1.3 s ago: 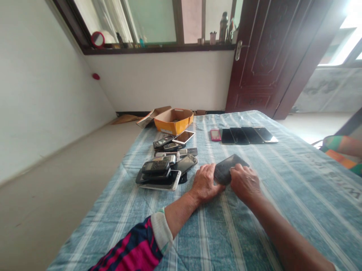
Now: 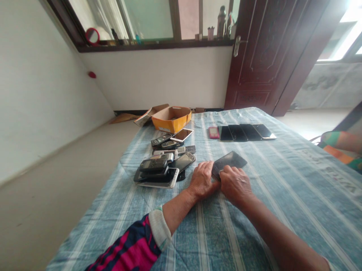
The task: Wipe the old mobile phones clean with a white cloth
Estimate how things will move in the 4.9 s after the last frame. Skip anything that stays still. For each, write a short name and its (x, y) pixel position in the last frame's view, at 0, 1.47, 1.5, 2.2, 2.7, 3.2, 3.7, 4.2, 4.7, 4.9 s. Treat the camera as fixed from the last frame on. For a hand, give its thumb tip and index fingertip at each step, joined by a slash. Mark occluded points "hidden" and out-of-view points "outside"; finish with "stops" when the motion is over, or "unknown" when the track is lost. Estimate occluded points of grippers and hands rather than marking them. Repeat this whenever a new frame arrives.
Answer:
left hand: (220, 182)/(215, 164) (217, 182)/(215, 163) (217, 182)/(215, 163) (219, 186)/(216, 164) (216, 183)/(217, 165) (215, 182)/(217, 167) (210, 180)/(216, 165) (210, 178)/(215, 164) (210, 172)/(213, 162) (210, 171)/(213, 163)
right hand: (224, 177)/(223, 181) (218, 183)/(216, 188) (219, 184)/(217, 189) (218, 184)/(217, 190) (215, 181)/(213, 186) (214, 181)/(211, 186) (215, 179)/(210, 185) (210, 177)/(208, 180) (211, 173)/(205, 174) (211, 172)/(206, 174)

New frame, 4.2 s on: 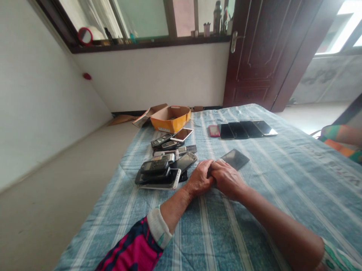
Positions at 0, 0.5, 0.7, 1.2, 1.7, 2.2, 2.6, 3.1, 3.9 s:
left hand: (212, 177)/(217, 163) (213, 171)/(215, 161) (213, 170)/(215, 162) (211, 170)/(213, 165) (216, 174)/(213, 162) (218, 178)/(212, 159) stops
right hand: (213, 176)/(210, 179) (213, 172)/(208, 173) (213, 171)/(209, 173) (213, 171)/(211, 174) (213, 165)/(210, 169) (224, 159)/(219, 161) (217, 163)/(212, 166) (230, 157)/(226, 159) (235, 154)/(231, 157)

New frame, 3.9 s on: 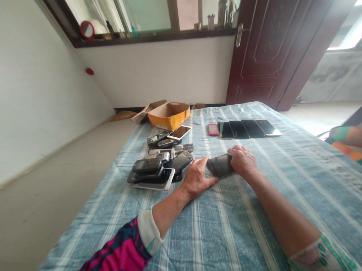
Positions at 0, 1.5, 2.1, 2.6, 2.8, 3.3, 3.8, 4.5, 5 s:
right hand: (234, 155)/(230, 158) (230, 159)/(225, 160) (232, 157)/(229, 159) (227, 159)/(221, 161) (234, 156)/(229, 158) (222, 161)/(215, 163) (238, 156)/(231, 155) (246, 165)/(243, 168) (241, 159)/(232, 156)

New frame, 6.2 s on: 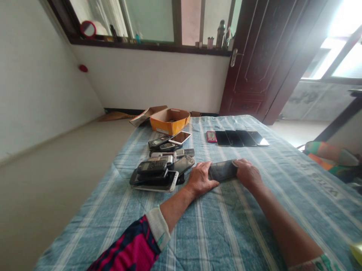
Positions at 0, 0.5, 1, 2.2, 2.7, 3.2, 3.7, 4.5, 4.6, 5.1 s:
small white cloth: (234, 163) (234, 171) (231, 171) (224, 173) (215, 177) (214, 179) (215, 180) (216, 178) (217, 177) (219, 174)
right hand: (240, 168)/(233, 166) (236, 177)/(234, 176) (234, 176)/(231, 176) (228, 179)/(224, 179) (219, 185)/(216, 187) (216, 186)/(213, 187) (218, 186)/(217, 191) (219, 186)/(217, 190) (221, 186)/(219, 190) (223, 180)/(220, 184)

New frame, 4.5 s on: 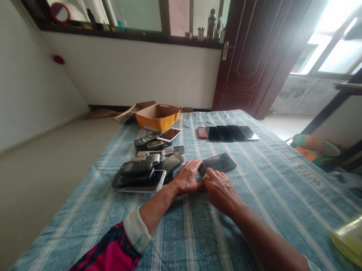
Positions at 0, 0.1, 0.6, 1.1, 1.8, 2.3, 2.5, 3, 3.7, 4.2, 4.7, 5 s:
small white cloth: (206, 176) (207, 175) (209, 172) (228, 162) (223, 162) (220, 164) (210, 163) (211, 161) (216, 158) (220, 157) (210, 161) (203, 163)
left hand: (204, 185)/(205, 163) (204, 185)/(205, 163) (207, 178)/(205, 163) (208, 180)/(205, 163) (208, 180)/(205, 165) (206, 178)/(205, 165) (208, 179)/(205, 165) (207, 179)/(205, 166) (208, 179)/(205, 165) (208, 181)/(204, 163) (209, 179)/(202, 162) (206, 177)/(200, 164)
right hand: (209, 184)/(207, 188) (211, 184)/(209, 188) (213, 178)/(210, 182) (232, 167)/(225, 165) (226, 168)/(220, 164) (211, 176)/(204, 170) (214, 173)/(205, 168) (211, 173)/(200, 169) (212, 167)/(204, 168) (223, 162)/(215, 159) (218, 163)/(209, 161) (207, 171)/(197, 171)

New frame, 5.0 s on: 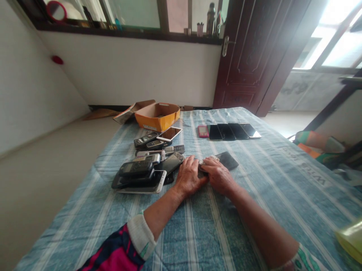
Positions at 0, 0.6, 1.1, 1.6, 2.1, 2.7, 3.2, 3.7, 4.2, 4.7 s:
left hand: (207, 177)/(200, 163) (210, 178)/(201, 163) (210, 179)/(200, 163) (210, 178)/(200, 162) (206, 178)/(199, 162) (207, 178)/(201, 166) (208, 177)/(202, 156) (207, 176)/(203, 154) (207, 174)/(209, 153) (209, 176)/(215, 158)
right hand: (208, 171)/(197, 171) (211, 172)/(200, 167) (217, 174)/(205, 166) (218, 172)/(206, 166) (200, 173)/(199, 178) (201, 174)/(199, 179) (206, 166)/(200, 168) (206, 164)/(201, 166) (209, 158)/(206, 161) (210, 161)/(208, 166)

